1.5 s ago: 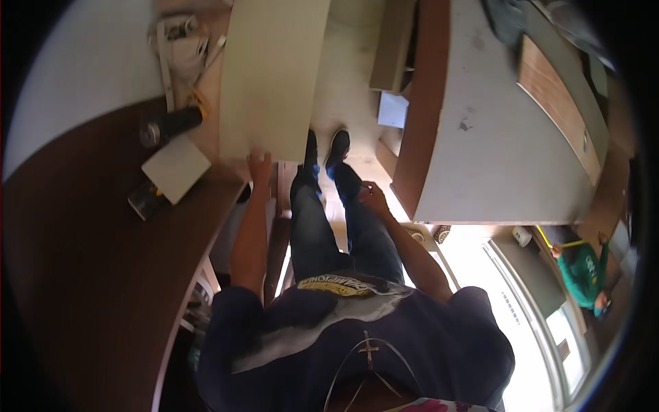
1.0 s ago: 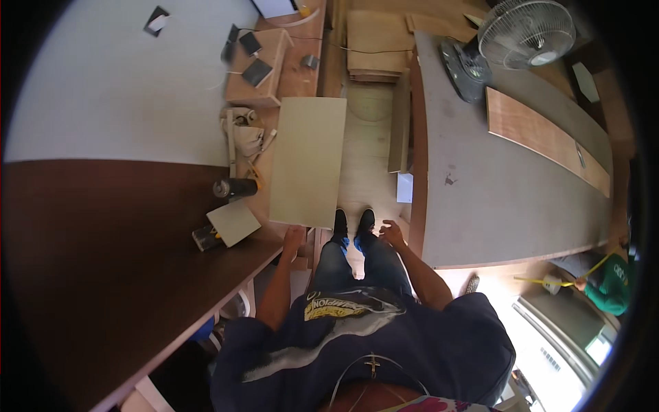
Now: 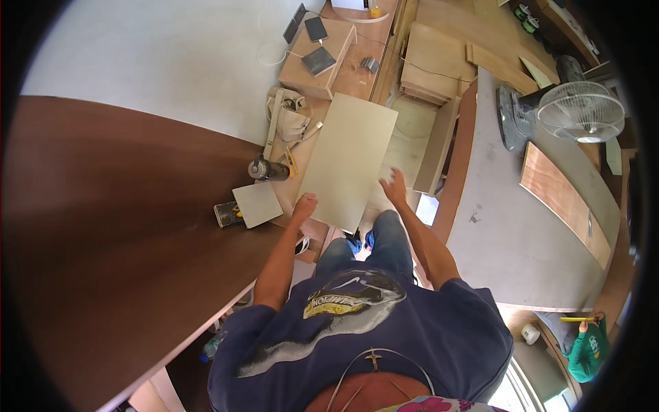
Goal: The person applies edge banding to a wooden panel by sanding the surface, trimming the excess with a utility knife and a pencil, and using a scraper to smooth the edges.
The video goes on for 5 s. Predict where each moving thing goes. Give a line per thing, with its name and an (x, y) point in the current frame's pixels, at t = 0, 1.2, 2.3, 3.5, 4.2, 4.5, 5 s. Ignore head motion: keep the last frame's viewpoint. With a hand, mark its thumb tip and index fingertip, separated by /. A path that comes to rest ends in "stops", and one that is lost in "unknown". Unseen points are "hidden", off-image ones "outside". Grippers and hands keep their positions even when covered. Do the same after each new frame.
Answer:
dark sanding block: (319, 61) (357, 196) (365, 234) (377, 202) (376, 209) (394, 175) (407, 153)
left hand: (316, 199)/(314, 197) (340, 179)/(341, 178) (324, 174)/(321, 165) (323, 176)/(319, 166) stops
right hand: (378, 179)/(392, 166) (348, 194)/(357, 163) (352, 223)/(375, 214) (361, 192)/(383, 182) (360, 197)/(382, 188) (376, 161)/(398, 154) (385, 140)/(407, 136)

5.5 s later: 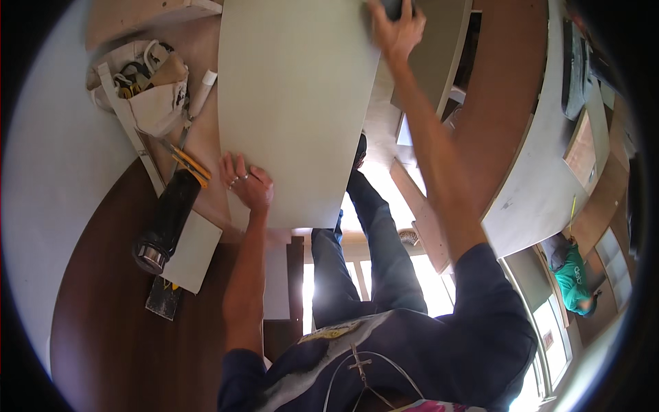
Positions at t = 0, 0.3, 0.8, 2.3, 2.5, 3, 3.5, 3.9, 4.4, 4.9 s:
dark sanding block: (389, 8) (381, 58) (394, 12) (336, 220) (351, 163) (350, 162) (362, 145) (270, 116) (284, 129) (284, 129)
right hand: (366, 6)/outside (353, 55)/(395, 40) outside (317, 225)/(351, 208) (326, 169)/(366, 149) (325, 168)/(365, 148) (342, 152)/(380, 132) (266, 137)/(273, 90) (351, 136)/(350, 118) outside

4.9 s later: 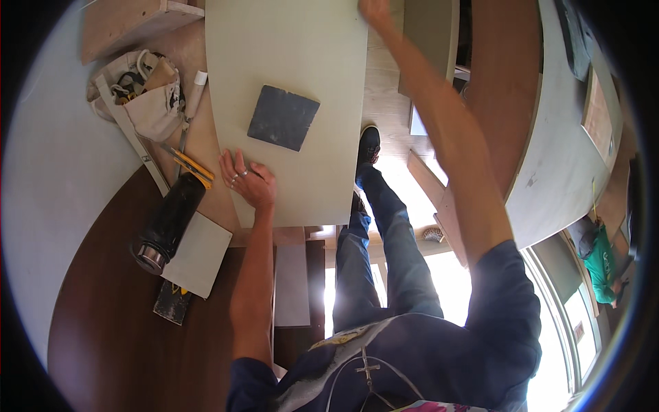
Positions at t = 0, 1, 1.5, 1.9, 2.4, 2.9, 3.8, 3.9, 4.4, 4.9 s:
dark sanding block: (283, 117) (283, 117) (283, 117) (283, 117) (283, 117) (283, 117) (283, 117) (283, 117) (338, 135) (360, 190)
right hand: outside (349, 215)/(353, 207) (356, 184)/(357, 181) (363, 176)/(364, 178) (355, 190)/(355, 187) (355, 195)/(355, 194) (360, 183)/(363, 172) (332, 152)/(349, 129) (323, 148)/(355, 97) (339, 196)/(373, 175)

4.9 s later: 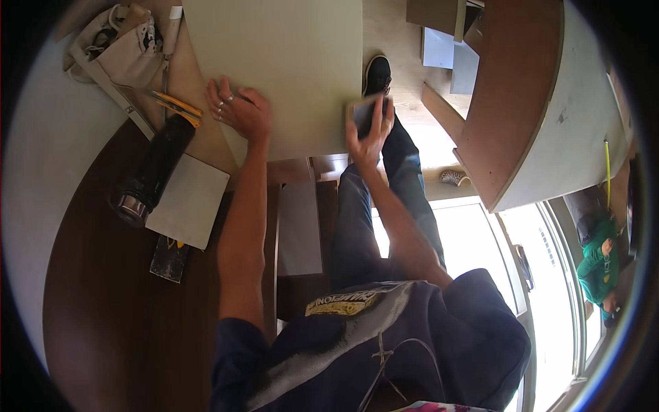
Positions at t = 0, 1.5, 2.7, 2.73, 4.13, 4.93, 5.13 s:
dark sanding block: (368, 115) (359, 104) (159, 71) stops
yellow utility knife: (177, 107) (177, 107) (154, 102) (154, 102) outside outside outside
right hand: (344, 123)/(382, 97) (338, 116)/(368, 82) (186, 121)/(166, 106) (184, 121)/(164, 106) outside outside outside

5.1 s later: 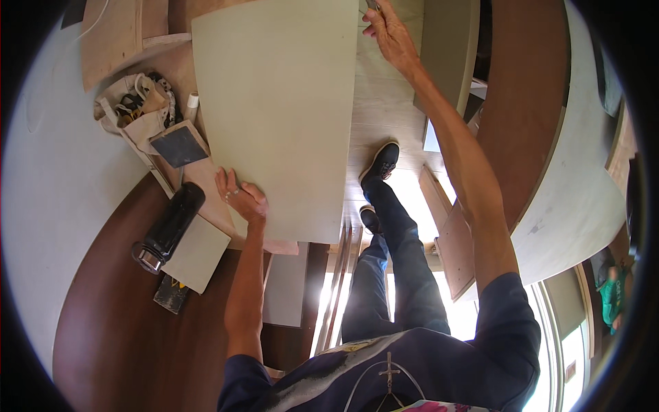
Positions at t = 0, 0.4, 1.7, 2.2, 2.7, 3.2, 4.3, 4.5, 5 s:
yellow utility knife: (373, 5) hidden hidden hidden (369, 171) (376, 187) (358, 96) (359, 191) (278, 258)
left hand: (243, 183)/(229, 170) (244, 180)/(230, 167) (245, 178)/(231, 166) (247, 178)/(234, 165) (245, 175)/(231, 164) (244, 174)/(230, 163) (244, 176)/(232, 166) (246, 174)/(233, 163) (249, 166)/(229, 156)
right hand: (371, 13)/outside (373, 1)/outside (388, 76)/(380, 60) (371, 1)/outside (359, 169)/(343, 163) (372, 190)/(361, 182) (362, 105)/(352, 92) (359, 192)/(343, 185) (284, 263)/(272, 253)

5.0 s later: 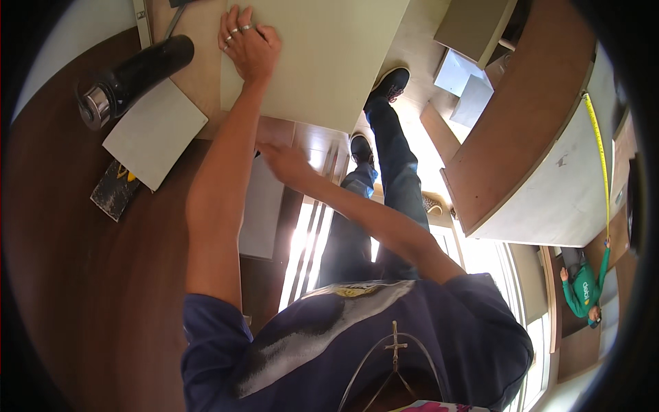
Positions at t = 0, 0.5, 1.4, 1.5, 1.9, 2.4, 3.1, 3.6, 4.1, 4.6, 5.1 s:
yellow utility knife: (264, 152) (260, 130) stops
left hand: (263, 25)/(246, 4) (260, 32)/(249, 13) (263, 33)/(253, 14) (256, 39)/(246, 19) stops
right hand: (271, 159)/(258, 144) (349, 85)/(351, 54) outside outside outside (392, 30)/(394, 38) (397, 18)/(398, 22) (401, 22)/(403, 27) (402, 7)/(407, 13) (389, 32)/(393, 40) (390, 42)/(391, 47)

